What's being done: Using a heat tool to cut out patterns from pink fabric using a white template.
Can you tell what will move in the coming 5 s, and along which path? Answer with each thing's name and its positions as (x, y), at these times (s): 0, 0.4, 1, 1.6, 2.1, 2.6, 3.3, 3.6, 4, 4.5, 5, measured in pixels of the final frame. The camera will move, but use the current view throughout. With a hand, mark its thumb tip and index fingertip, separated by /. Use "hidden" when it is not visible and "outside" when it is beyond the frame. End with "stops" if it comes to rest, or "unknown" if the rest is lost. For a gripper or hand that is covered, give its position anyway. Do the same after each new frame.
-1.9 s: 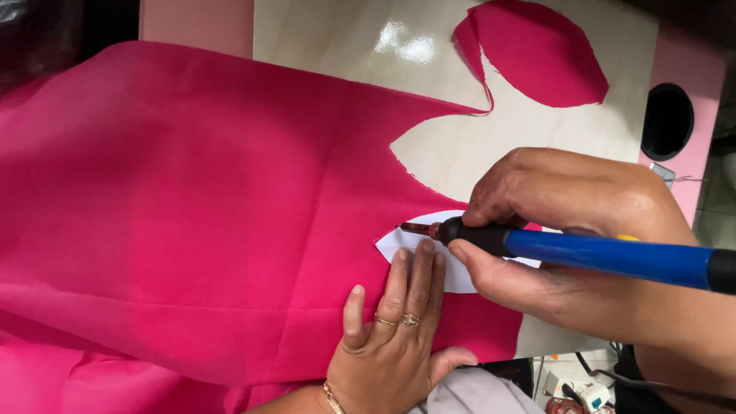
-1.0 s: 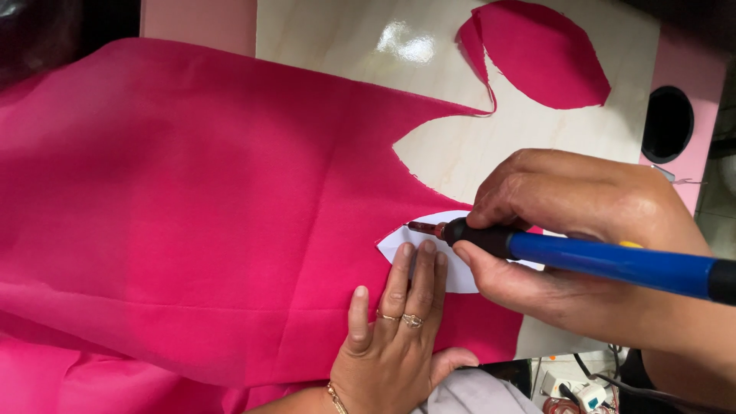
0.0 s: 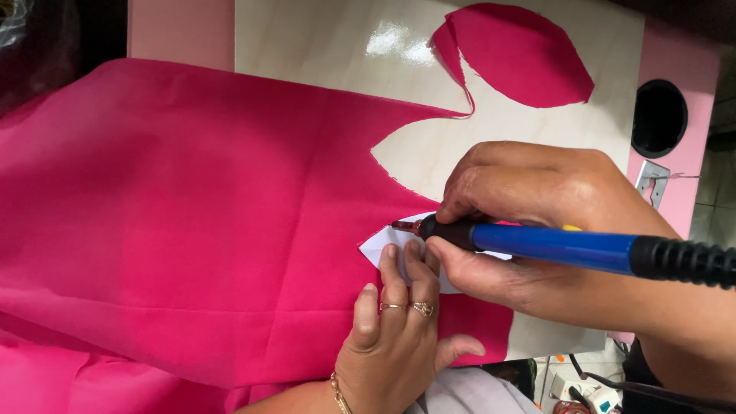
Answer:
blue and black soldering iron: (517, 240) (520, 239) (534, 228) (547, 224) (563, 219) (577, 220) (595, 224) (671, 243) (703, 266) (708, 265) (705, 270)
white leaf-shaped paper template: (437, 255) (440, 256) (448, 256) (447, 257) (448, 254) (449, 254) (450, 254) (461, 253) (457, 250) stops
left hand: (498, 347)/(424, 247) (497, 345)/(421, 247) (496, 343)/(426, 245) (499, 346)/(433, 240) (499, 342)/(432, 242) (509, 345)/(434, 241) (502, 329)/(444, 238) (483, 289)/(448, 239) (485, 289)/(444, 243) (449, 254)/(446, 241) (452, 267)/(447, 244)
right hand: (434, 237)/(452, 236) (437, 236)/(456, 235) (446, 231)/(468, 226) (454, 224)/(481, 227) (471, 219)/(495, 218) (490, 217)/(511, 220) (510, 220)/(529, 215) (548, 220)/(592, 220) (592, 250)/(633, 235) (638, 255)/(664, 241) (642, 257)/(668, 247)

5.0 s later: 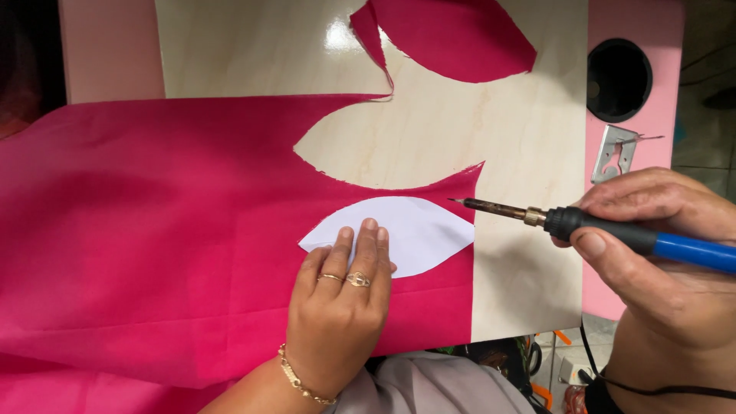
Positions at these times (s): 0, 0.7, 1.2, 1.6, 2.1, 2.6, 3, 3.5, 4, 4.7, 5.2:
blue and black soldering iron: (638, 239) (663, 357) outside outside (695, 373) outside outside (666, 334) (579, 214) (573, 212) (571, 212)
white leaf-shaped paper template: (391, 236) (402, 248) (393, 241) (398, 243) (399, 282) (425, 296) (480, 293) (481, 285) (474, 287) (435, 287) (432, 260)
large pink fabric sheet: (147, 239) (147, 239) (147, 239) (147, 239) (120, 320) (135, 318) (188, 312) (204, 286) (198, 283) (191, 265) (191, 265)
left hand: (391, 256)/(385, 234) (340, 238)/(343, 261) (325, 248)/(358, 236) (335, 248)/(364, 239) (396, 377)/(390, 284) (400, 351)/(416, 305) (451, 344)/(472, 296) (448, 325)/(450, 288) (445, 314)/(452, 287) (457, 327)/(413, 285) (469, 322)/(447, 259)
right hand: (578, 231)/(601, 219) (623, 353)/(636, 326) (481, 401)/(506, 401) outside (705, 396)/(689, 355) (730, 389)/outside outside (651, 295)/(660, 293) (548, 206)/(547, 186) (537, 204)/(544, 189) (537, 203)/(544, 190)

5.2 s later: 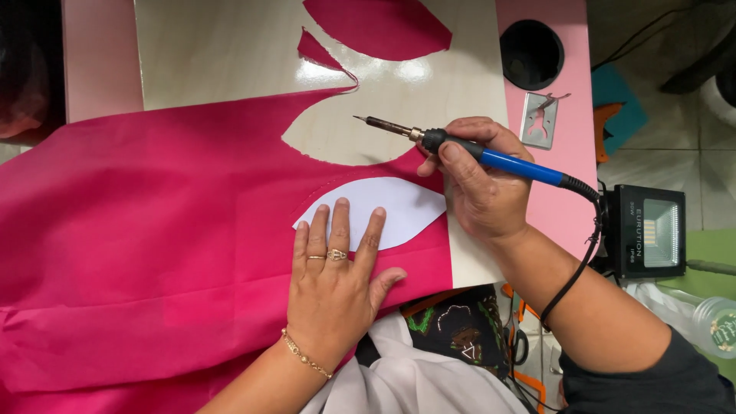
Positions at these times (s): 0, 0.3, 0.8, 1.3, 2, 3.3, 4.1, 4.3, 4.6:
blue and black soldering iron: (475, 153) (478, 153) (479, 153) (479, 154) (543, 157) (515, 217) (510, 219) stops
right hand: (446, 149)/(450, 136) (447, 151)/(452, 137) (452, 153)/(458, 139) (451, 152)/(454, 137) (513, 151)/(518, 133) (491, 216)/(494, 196) (485, 216)/(490, 198) stops

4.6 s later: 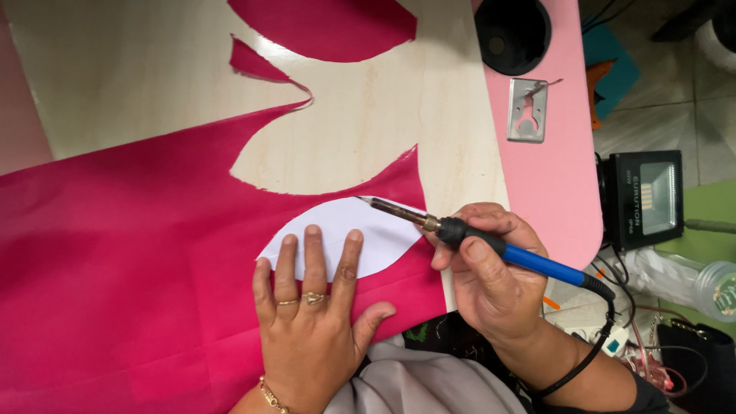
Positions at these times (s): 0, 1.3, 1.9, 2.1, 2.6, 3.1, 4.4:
blue and black soldering iron: (501, 250) (530, 299) outside outside outside outside outside
white leaf-shaped paper template: (339, 238) (356, 243) (347, 247) (346, 246) (348, 248) (359, 243) (360, 243)
left hand: (396, 306)/(355, 235) (337, 238)/(318, 227) (333, 246)/(334, 210) (333, 245)/(334, 205) (326, 244)/(331, 215) (345, 242)/(350, 202) (340, 239)/(353, 203)
right hand: (470, 244)/(475, 225) (513, 277)/(513, 265) (564, 413)/(572, 385) outside (286, 407)/(304, 402) (252, 391)/(269, 383) (243, 392)/(263, 383)

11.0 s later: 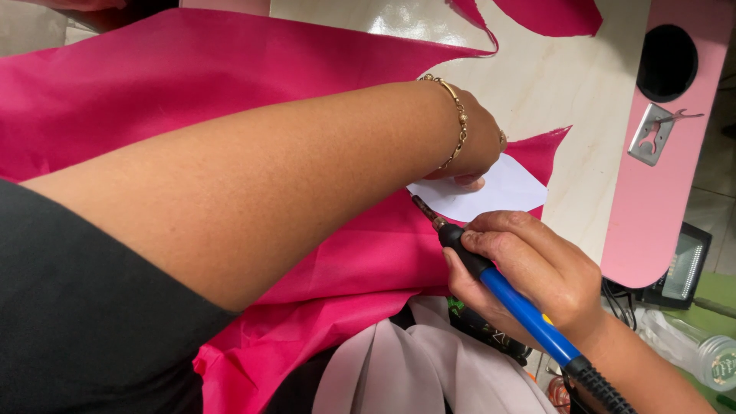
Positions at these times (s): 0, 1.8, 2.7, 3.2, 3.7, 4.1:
blue and black soldering iron: (489, 276) (494, 280) (499, 292) (491, 289) (507, 310) (506, 305)
right hand: (446, 247)/(467, 243) (449, 252)/(471, 248) (457, 261)/(478, 260) (448, 259)/(469, 255) (462, 279)/(484, 272) (462, 276)/(485, 269)

